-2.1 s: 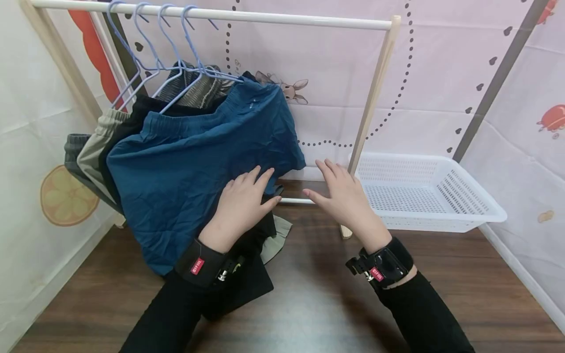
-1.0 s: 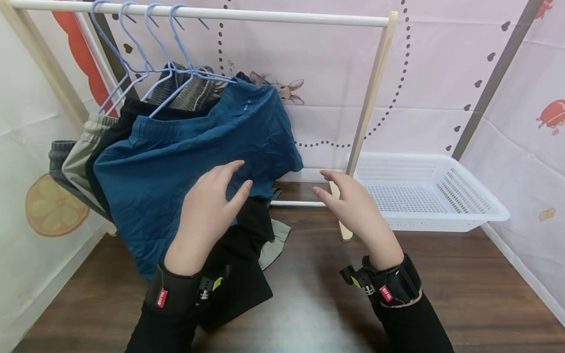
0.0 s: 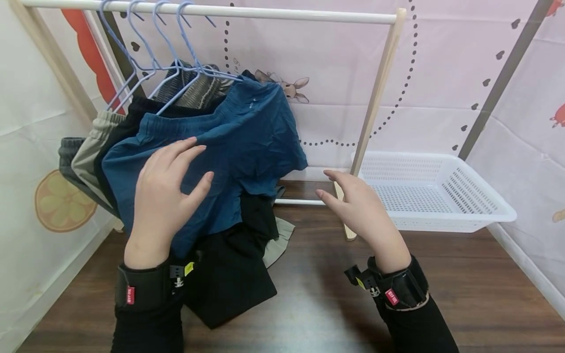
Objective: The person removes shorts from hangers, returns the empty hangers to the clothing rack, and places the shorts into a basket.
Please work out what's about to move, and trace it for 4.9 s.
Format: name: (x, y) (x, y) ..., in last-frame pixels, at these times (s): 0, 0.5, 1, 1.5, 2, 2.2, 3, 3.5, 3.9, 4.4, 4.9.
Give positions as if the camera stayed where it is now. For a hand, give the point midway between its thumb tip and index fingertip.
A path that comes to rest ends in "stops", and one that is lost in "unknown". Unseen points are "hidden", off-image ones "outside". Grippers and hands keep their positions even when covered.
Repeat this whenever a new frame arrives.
teal blue shorts: (210, 149) (210, 149) (210, 149) (218, 159) (225, 160) (227, 159) (239, 151) (240, 146) (237, 146) (237, 158) (243, 171)
light blue wire hanger: (199, 76) (199, 76) (199, 76) (203, 77) (207, 76) (209, 75) (216, 75) (214, 66) (214, 64) (213, 70) (234, 86)
left hand: (198, 159) (159, 148) (147, 146) (130, 146) (146, 155) (149, 155) (155, 152) (155, 149) (146, 147) (127, 147) (128, 151)

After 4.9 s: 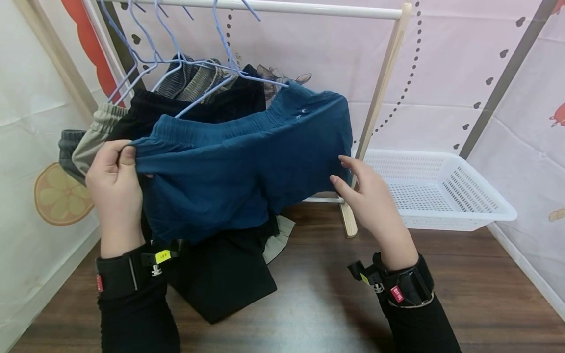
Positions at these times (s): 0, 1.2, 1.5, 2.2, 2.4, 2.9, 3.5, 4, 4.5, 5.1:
teal blue shorts: (245, 165) (266, 197) (274, 201) (279, 209) (279, 210) (282, 210) (290, 213) stops
light blue wire hanger: (237, 80) (289, 128) (300, 134) (324, 151) (323, 152) (314, 158) (301, 168) (308, 166) (315, 161) (315, 161)
left hand: (129, 144) (160, 155) (173, 155) (197, 159) (198, 158) (216, 160) (228, 170) (217, 171) (200, 166) (202, 169)
right hand: (323, 167) (341, 160) (343, 161) (336, 167) (335, 168) (328, 172) (321, 179) (326, 177) (331, 174) (331, 173)

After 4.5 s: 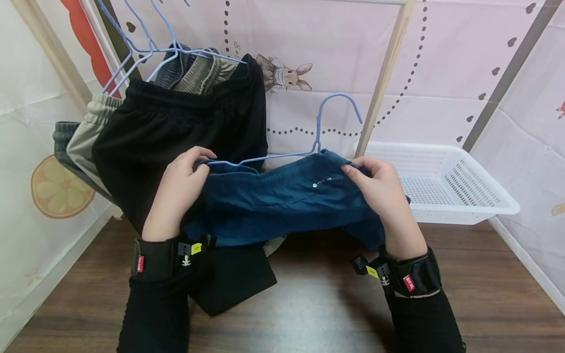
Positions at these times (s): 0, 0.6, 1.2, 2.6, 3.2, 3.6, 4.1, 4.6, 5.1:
teal blue shorts: (287, 202) (287, 203) (296, 213) (301, 220) stops
light blue wire hanger: (315, 154) (316, 153) (316, 153) (294, 156) (279, 150) (267, 149) (258, 147) (248, 146) (237, 143)
left hand: (199, 158) (200, 161) (211, 162) (186, 160) (167, 158) (154, 158) (143, 158) (130, 159) (118, 160)
right hand: (332, 167) (332, 166) (331, 165) (338, 162) (344, 161) (348, 162) (352, 163) (358, 162) (361, 162)

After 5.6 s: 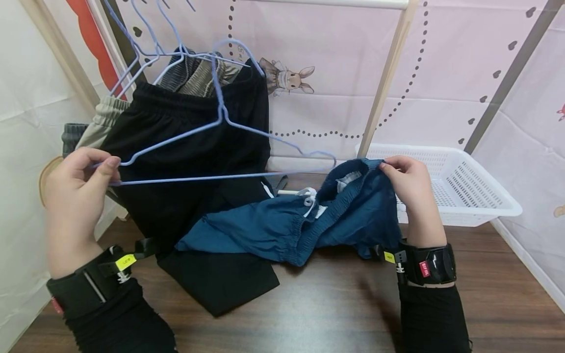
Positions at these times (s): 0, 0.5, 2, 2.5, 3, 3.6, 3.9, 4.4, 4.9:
light blue wire hanger: (222, 132) (218, 126) (288, 67) (302, 48) (306, 64) (312, 76) (311, 77) (316, 78) (316, 78)
left hand: (109, 161) (106, 158) (189, 120) (212, 102) (224, 115) (228, 122) (227, 123) (230, 125) (224, 125)
right hand: (368, 162) (355, 167) (345, 167) (341, 169) (337, 171) (334, 172) (329, 174) stops

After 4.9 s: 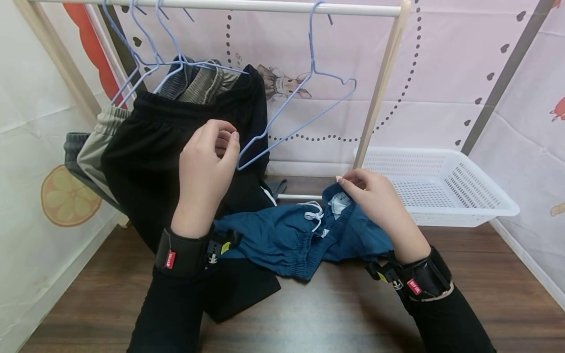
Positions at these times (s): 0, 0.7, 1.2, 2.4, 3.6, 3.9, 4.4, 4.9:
teal blue shorts: (300, 236) (300, 236) (300, 236) (299, 233) (301, 211) (309, 209) (326, 197) (360, 169)
left hand: (223, 132) (243, 154) (262, 185) (271, 195) (263, 188) (262, 188) (262, 187) (269, 188)
right hand: (329, 180) (326, 192) (305, 213) (296, 239) (311, 199) (320, 181) (341, 164) (385, 139)

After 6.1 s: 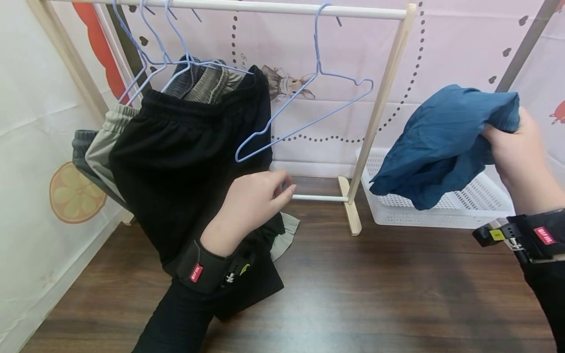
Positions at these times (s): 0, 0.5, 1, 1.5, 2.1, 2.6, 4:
teal blue shorts: (441, 144) (421, 158) (408, 163) (399, 168) (409, 186) stops
left hand: (280, 187) (281, 187) (281, 188) (280, 187) (281, 187) (280, 187) (275, 175)
right hand: (463, 114) (434, 125) (417, 132) (402, 143) (402, 157) (384, 164) (339, 167)

